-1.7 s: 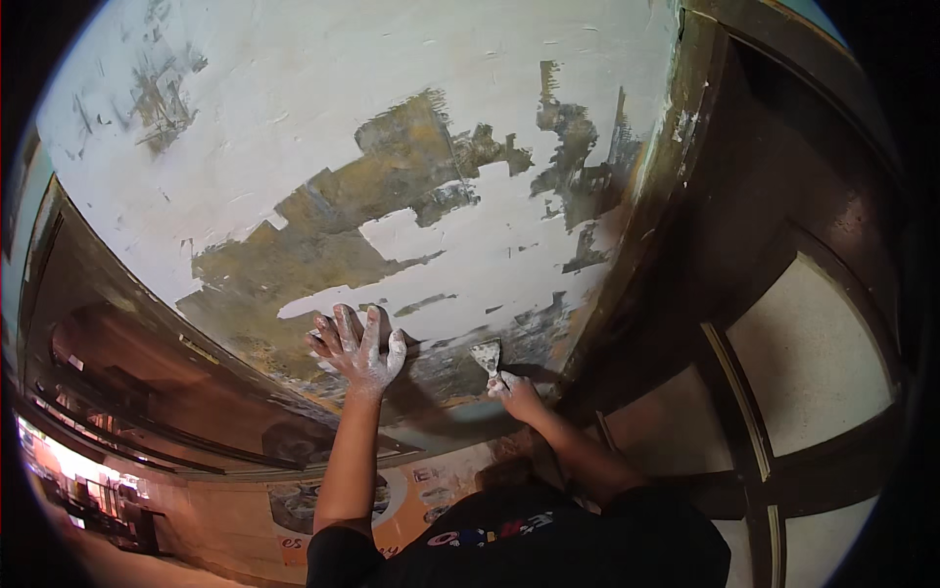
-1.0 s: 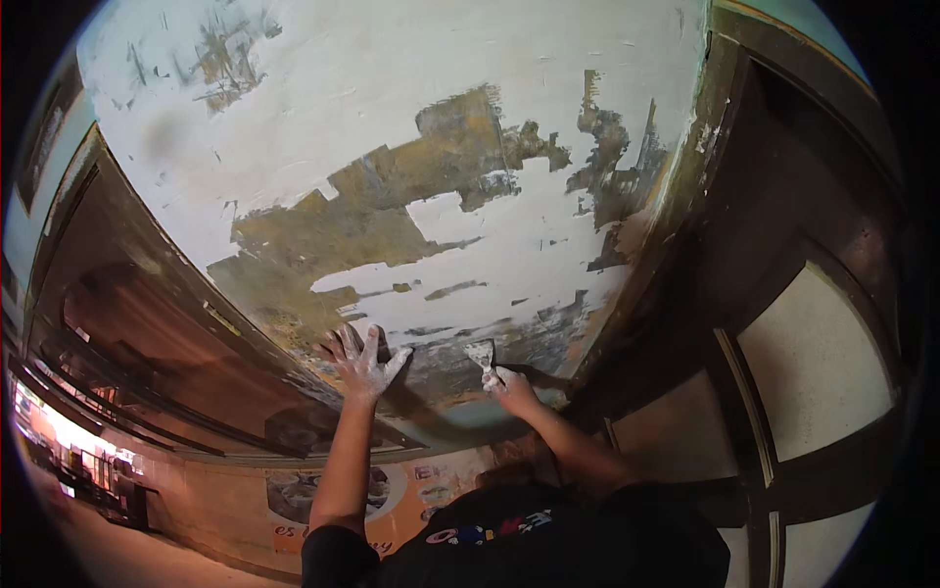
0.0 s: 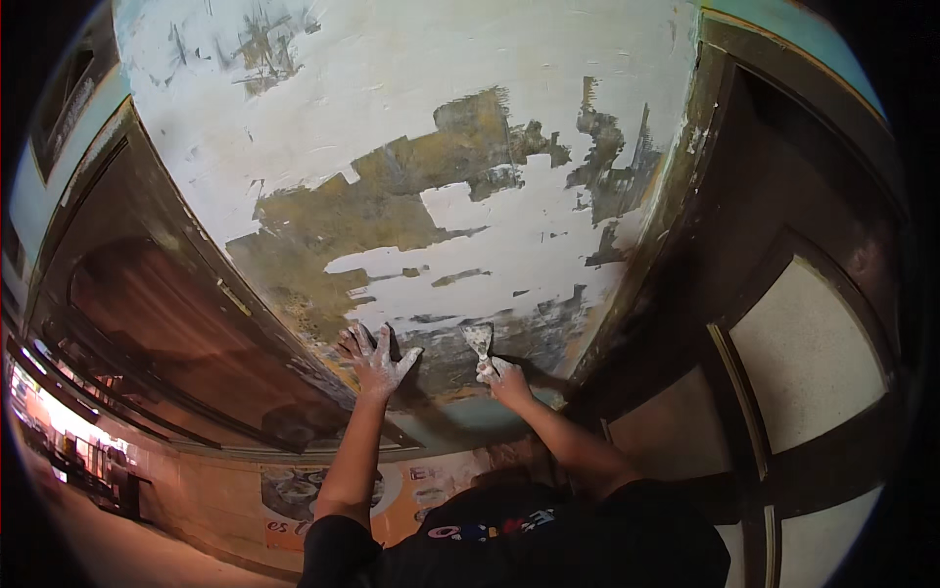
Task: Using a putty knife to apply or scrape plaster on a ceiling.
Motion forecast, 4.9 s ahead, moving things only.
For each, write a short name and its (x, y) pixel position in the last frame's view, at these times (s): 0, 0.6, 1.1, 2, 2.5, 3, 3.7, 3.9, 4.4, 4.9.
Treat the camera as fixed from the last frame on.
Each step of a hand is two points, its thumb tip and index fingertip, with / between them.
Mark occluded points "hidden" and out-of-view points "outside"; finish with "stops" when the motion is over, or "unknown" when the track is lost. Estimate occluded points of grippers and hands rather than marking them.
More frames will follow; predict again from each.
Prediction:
plaster-covered metal putty knife: (482, 348) (508, 337) (525, 326) (560, 279) (543, 297) (561, 303) (564, 268) (564, 234) (532, 236) (496, 304)
left hand: (415, 349)/(383, 325) (447, 328)/(410, 293) (470, 322)/(439, 288) (491, 314)/(470, 280) (491, 290)/(458, 243) (480, 295)/(452, 254) (480, 299)/(454, 263) (478, 300)/(453, 262) (395, 243)/(356, 197) (410, 278)/(383, 245)
right hand: (482, 368)/(481, 369) (509, 357)/(510, 357) (524, 347)/(523, 351) (558, 307)/(557, 313) (544, 322)/(538, 323) (559, 326)/(554, 337) (560, 299)/(554, 307) (563, 266)/(559, 271) (528, 269)/(521, 274) (495, 324)/(491, 327)

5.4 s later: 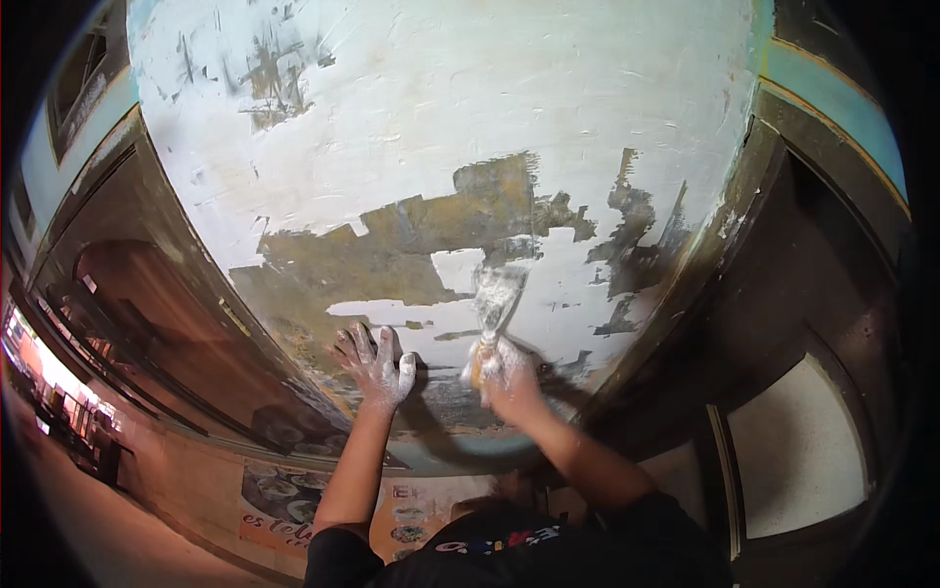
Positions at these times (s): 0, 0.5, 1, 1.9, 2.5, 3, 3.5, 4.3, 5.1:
plaster-covered metal putty knife: (492, 320) (488, 296) (444, 344) (420, 313) (397, 322) (373, 359) (396, 321) (396, 336) (370, 382)
left hand: (408, 351)/(388, 325) (352, 292)/(315, 249) (365, 324)/(335, 291) unknown
right hand: (484, 353)/(476, 359) (476, 336)/(469, 340) (439, 376)/(435, 378) (409, 354)/(410, 357) (393, 361)/(393, 354) (371, 393)/(373, 388) (393, 365)/(396, 355) (390, 377)/(394, 370) (388, 410)/(386, 392)

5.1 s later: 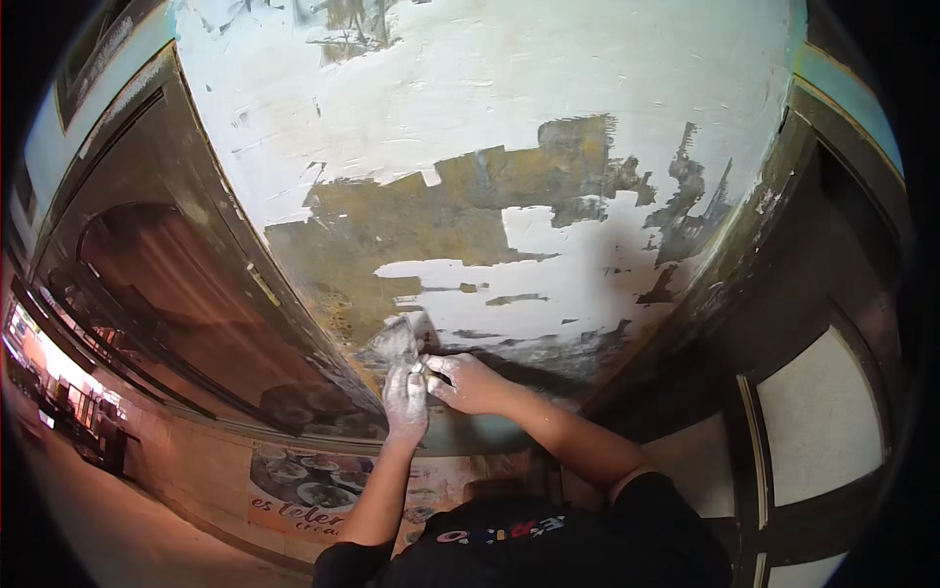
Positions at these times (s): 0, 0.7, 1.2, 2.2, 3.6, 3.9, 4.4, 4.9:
plaster-covered metal putty knife: (407, 354) (398, 345) (396, 317) (406, 353) (392, 285) (404, 298) (418, 303) (396, 322)
left hand: (414, 374)/(417, 364) (409, 366)/(409, 363) (401, 336)/(399, 337) (406, 361)/(413, 378) (399, 303)/(411, 332) (408, 310)/(422, 340) (412, 324)/(420, 348) (402, 333)/(412, 357)
right hand: (427, 383)/(423, 365) (487, 188)/(469, 143) (484, 195)/(469, 151) (504, 219)/(490, 182) (527, 223)/(513, 183) (531, 227)/(518, 188) (533, 227)/(521, 192) (540, 231)/(528, 198)

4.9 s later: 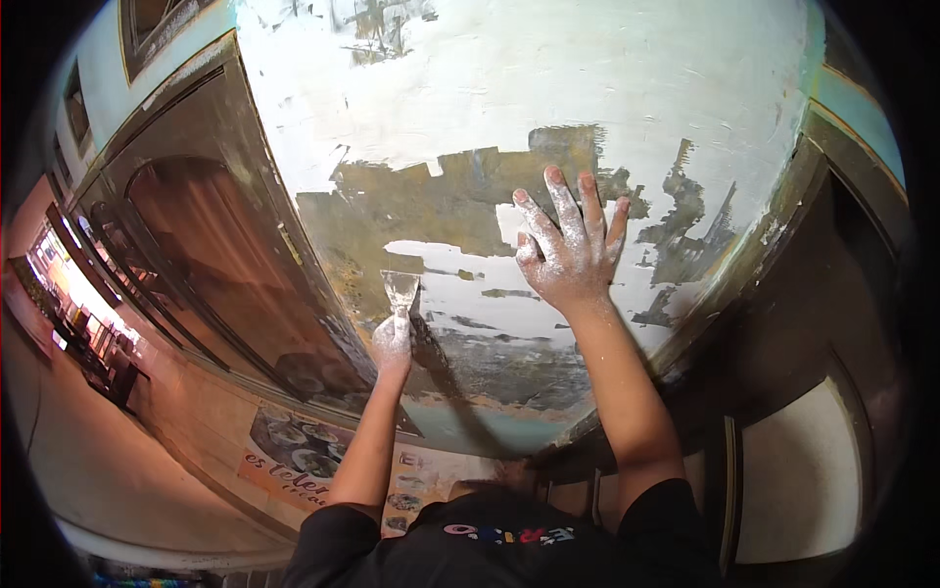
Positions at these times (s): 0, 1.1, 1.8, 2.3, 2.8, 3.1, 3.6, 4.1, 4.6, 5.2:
plaster-covered metal putty knife: (399, 303) (396, 351) (377, 273) (380, 291) (388, 304) (385, 299) (379, 292) (369, 277) (398, 307) (388, 345)
left hand: (403, 313)/(409, 339) (392, 350)/(394, 362) (380, 288)/(391, 320) (377, 298)/(398, 326) (388, 310)/(399, 333) (384, 307)/(399, 332) (379, 296)/(394, 325) (367, 281)/(385, 312) (399, 311)/(410, 342) (389, 356)/(388, 348)
right hand: (533, 231)/(522, 198) (516, 239)/(506, 206) (528, 241)/(517, 209) (526, 248)/(518, 219) (525, 248)/(515, 220) (532, 251)/(520, 224) (535, 250)/(525, 221) (535, 252)/(526, 224) (536, 255)/(527, 229) (533, 262)/(524, 235)

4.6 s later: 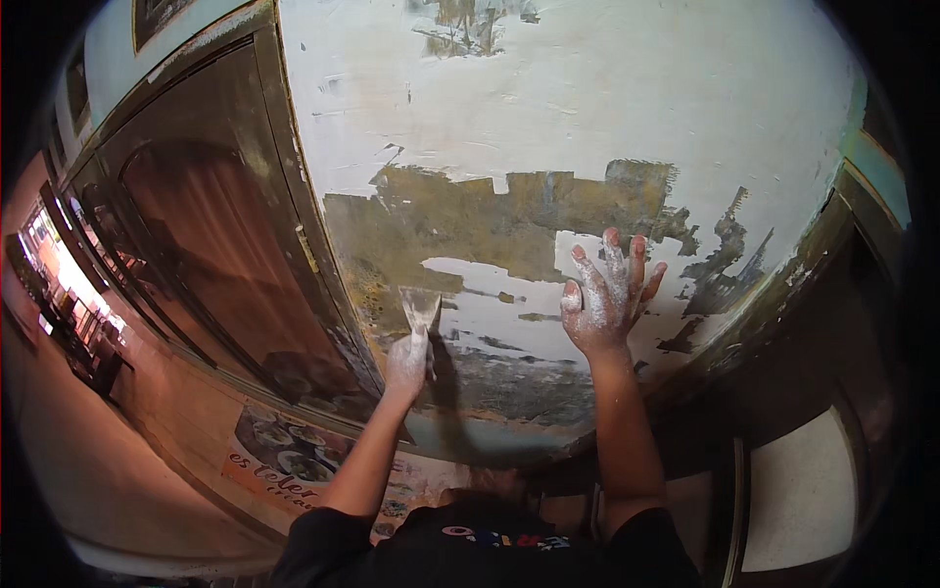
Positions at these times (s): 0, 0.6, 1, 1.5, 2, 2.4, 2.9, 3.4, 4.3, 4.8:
plaster-covered metal putty knife: (419, 320) (409, 362) (426, 351) (425, 365) (450, 362) (453, 365) (463, 350) (468, 331) stops
left hand: (421, 326)/(428, 357) (411, 374)/(410, 365) (425, 369)/(427, 363) (429, 376)/(441, 390) (448, 379)/(459, 392) (451, 381)/(462, 392) (460, 370)/(472, 384) (467, 350)/(479, 368) stops
right hand: (578, 281)/(573, 255) (572, 286)/(568, 260) (577, 292)/(568, 267) (573, 292)/(563, 270) (576, 295)/(567, 275) (573, 295)/(561, 275) (575, 295)/(564, 275) (574, 298)/(564, 276) stops

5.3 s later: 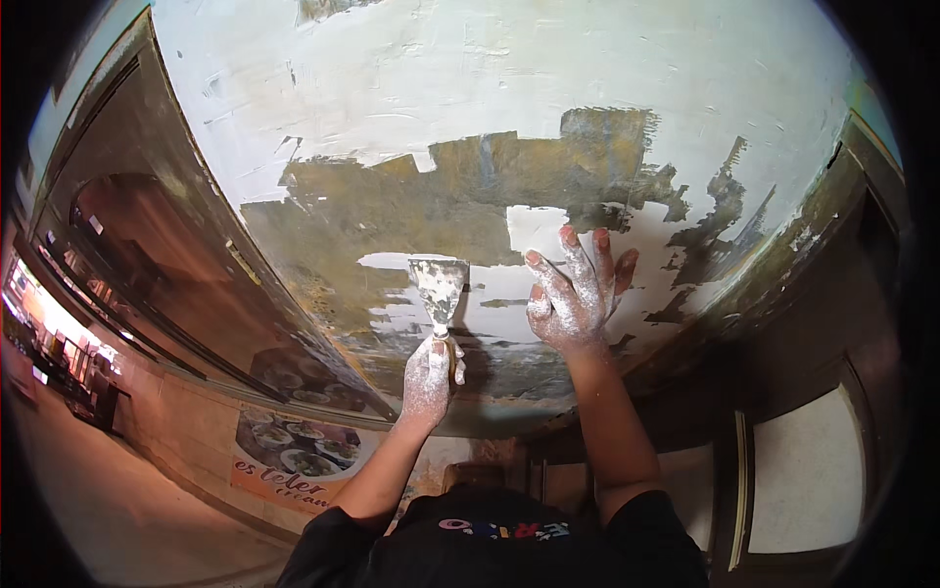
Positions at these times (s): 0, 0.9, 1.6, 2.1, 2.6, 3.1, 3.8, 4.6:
plaster-covered metal putty knife: (439, 312) (437, 306) (424, 318) (396, 307) (402, 310) (412, 309) (420, 299) (424, 307)
left hand: (438, 337)/(457, 353) (433, 332)/(452, 349) (422, 340)/(440, 353) (389, 334)/(414, 346) (394, 338)/(416, 349) (408, 338)/(426, 352) (414, 329)/(431, 344) (421, 334)/(436, 345)
right hand: (544, 282)/(533, 252) (545, 280)/(532, 253) (545, 278)/(532, 256) (544, 282)/(532, 257) (543, 281)/(533, 255) (540, 281)/(529, 254) (569, 134)/(557, 66) (557, 103)/(549, 28)

